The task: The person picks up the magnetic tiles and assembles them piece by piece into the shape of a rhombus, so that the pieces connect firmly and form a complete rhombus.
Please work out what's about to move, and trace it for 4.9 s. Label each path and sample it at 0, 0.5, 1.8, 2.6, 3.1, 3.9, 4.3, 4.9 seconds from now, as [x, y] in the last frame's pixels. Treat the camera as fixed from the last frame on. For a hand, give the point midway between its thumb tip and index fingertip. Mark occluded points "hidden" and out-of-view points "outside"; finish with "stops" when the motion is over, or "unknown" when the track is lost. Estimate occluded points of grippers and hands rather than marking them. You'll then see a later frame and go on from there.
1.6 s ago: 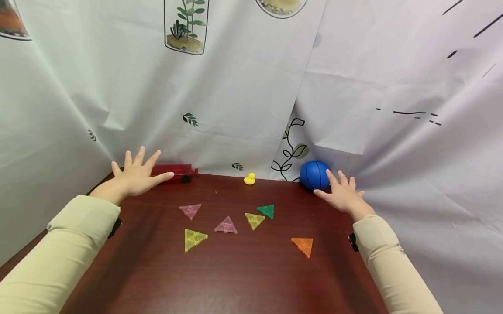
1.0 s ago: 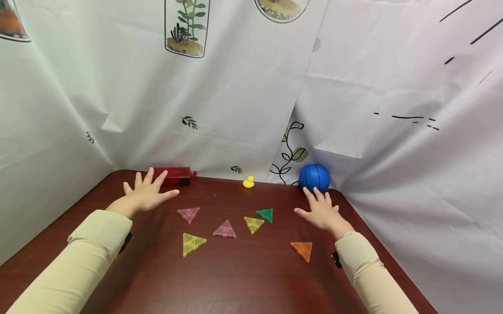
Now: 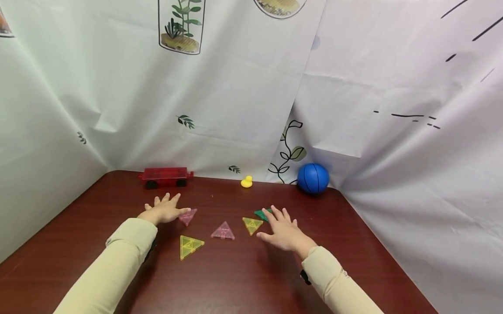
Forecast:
pink triangular magnetic tile: [188, 216] [188, 216] [186, 215] [176, 227] [175, 237] [179, 245] stops
left hand: [178, 204] [181, 215] [179, 219] [169, 223] [168, 234] [172, 240] [174, 240] [178, 240]

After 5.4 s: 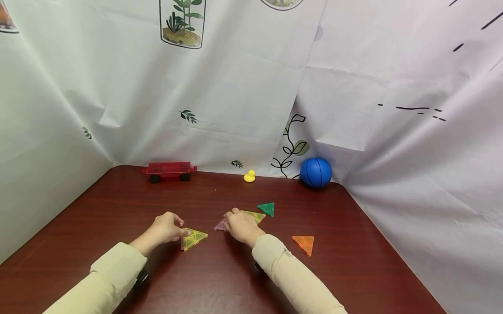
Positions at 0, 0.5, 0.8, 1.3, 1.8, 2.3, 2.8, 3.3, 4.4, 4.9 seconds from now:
pink triangular magnetic tile: [222, 225] [223, 225] [223, 225] [224, 225] [219, 221] [213, 224] [207, 224] [204, 224] [196, 225] [195, 226]
right hand: [221, 223] [219, 226] [219, 224] [220, 229] [216, 218] [208, 219] [202, 220] [200, 218] [191, 225] [191, 229]

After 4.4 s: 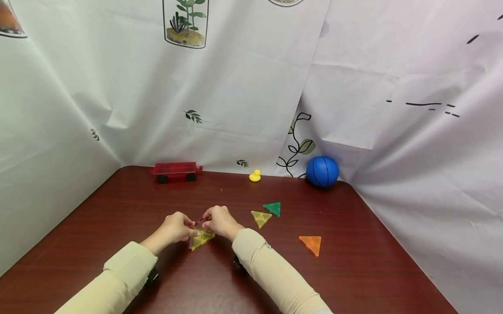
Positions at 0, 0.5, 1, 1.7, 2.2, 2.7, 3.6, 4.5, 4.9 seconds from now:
orange triangular magnetic tile: [312, 243] [312, 243] [312, 243] [312, 243] [312, 243] [312, 243] [294, 245] [264, 249] [260, 249]
left hand: [191, 234] [192, 234] [190, 231] [188, 230] [186, 231] [186, 231] [196, 227] [230, 237] [246, 249]
right hand: [197, 226] [196, 229] [209, 224] [228, 222] [263, 226] [300, 233] [297, 250] [266, 256] [262, 257]

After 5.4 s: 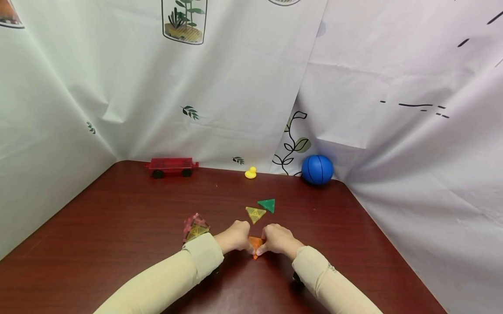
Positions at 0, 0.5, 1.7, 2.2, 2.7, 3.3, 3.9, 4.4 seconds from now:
yellow triangular magnetic tile: [255, 214] [255, 214] [256, 214] [258, 211] [264, 217] [270, 222] [275, 234] [272, 244]
right hand: [255, 253] [257, 238] [254, 223] [261, 220] [264, 213] [270, 218] [274, 232] [271, 240]

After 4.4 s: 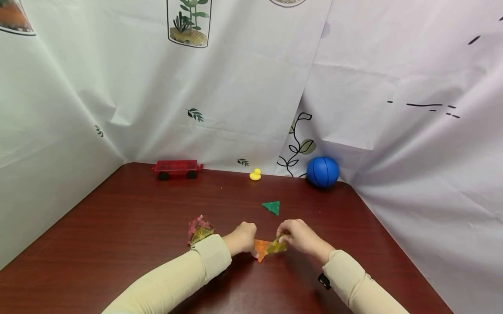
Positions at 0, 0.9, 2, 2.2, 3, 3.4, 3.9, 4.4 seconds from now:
right hand: [276, 242] [269, 250] [268, 243] [273, 234] [275, 220] [275, 216] stops

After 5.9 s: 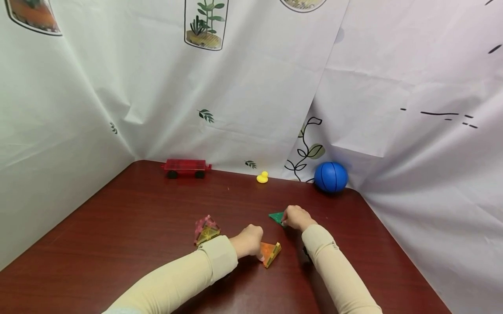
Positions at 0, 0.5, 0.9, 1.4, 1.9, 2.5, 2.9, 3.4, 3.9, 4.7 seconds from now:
green triangular magnetic tile: [277, 217] [277, 218] [280, 221] [277, 226] [272, 234] [269, 237] stops
right hand: [279, 226] [276, 219] [278, 224] [277, 225] [270, 235] [268, 242] [275, 246] [274, 252] stops

